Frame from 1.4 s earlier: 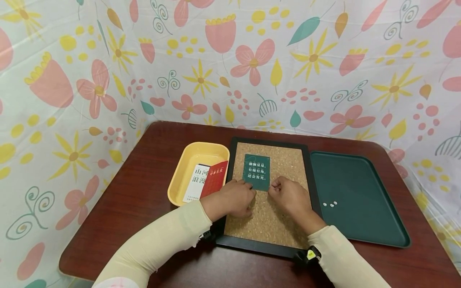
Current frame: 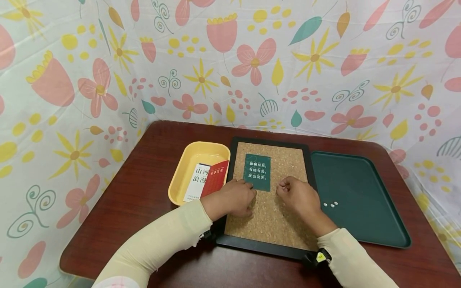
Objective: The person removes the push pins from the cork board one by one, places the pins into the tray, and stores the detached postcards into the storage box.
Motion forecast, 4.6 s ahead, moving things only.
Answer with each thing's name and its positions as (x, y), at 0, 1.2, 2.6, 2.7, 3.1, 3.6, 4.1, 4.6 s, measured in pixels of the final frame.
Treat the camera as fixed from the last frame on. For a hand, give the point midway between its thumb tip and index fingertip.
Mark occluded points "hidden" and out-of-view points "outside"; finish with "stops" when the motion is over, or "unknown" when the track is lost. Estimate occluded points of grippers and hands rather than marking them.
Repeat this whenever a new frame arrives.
right hand: (288, 188) (296, 189) (307, 189) (307, 189) (310, 189) (313, 190) (317, 191) (321, 191)

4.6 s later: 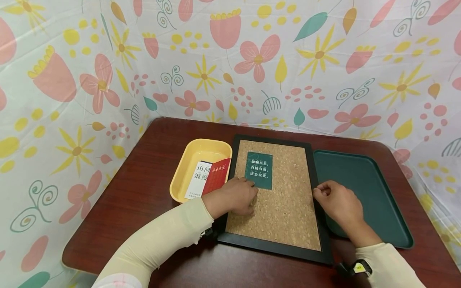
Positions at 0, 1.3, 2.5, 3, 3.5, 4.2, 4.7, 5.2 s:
right hand: (324, 191) (334, 193) (319, 191) (308, 189) (303, 188) (291, 189) (282, 191) (281, 190)

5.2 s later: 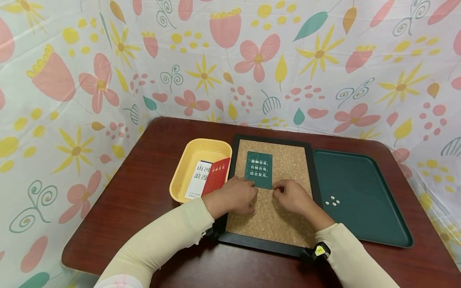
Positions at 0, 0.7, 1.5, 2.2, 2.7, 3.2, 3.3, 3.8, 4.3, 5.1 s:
green postcard: (259, 170) (260, 170) (260, 169) (265, 168) (268, 166) (267, 166) (267, 167) (265, 168) (263, 170) (259, 172)
left hand: (261, 204) (261, 204) (262, 198) (264, 193) (258, 185) (251, 179) (248, 177) (231, 169) (213, 165) (191, 161)
right hand: (281, 189) (279, 183) (280, 181) (286, 181) (289, 181) (288, 182) (288, 182) (287, 183) (285, 184) (280, 189)

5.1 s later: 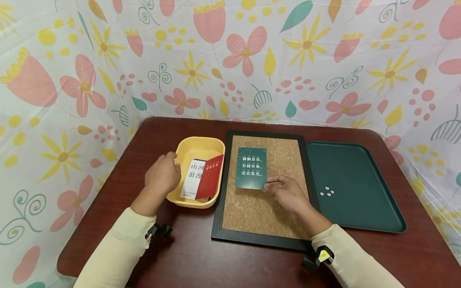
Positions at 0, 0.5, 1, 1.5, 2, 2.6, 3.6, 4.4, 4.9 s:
green postcard: (251, 168) (247, 171) (240, 173) (236, 174) (232, 174) (236, 173) (234, 174) (231, 173) (232, 171)
red postcard: (210, 177) (210, 177) (210, 177) (210, 177) (210, 177) (210, 177) (210, 177) (202, 177) (194, 180)
right hand: (273, 183) (269, 186) (263, 187) (259, 190) (255, 188) (258, 187) (256, 189) (253, 186) (254, 184)

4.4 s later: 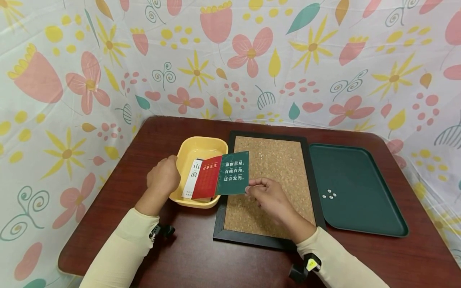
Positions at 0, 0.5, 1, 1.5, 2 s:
green postcard: (233, 174) (235, 171) (230, 172) (222, 174) (205, 179)
right hand: (256, 187) (257, 185) (251, 187) (244, 189) (240, 190)

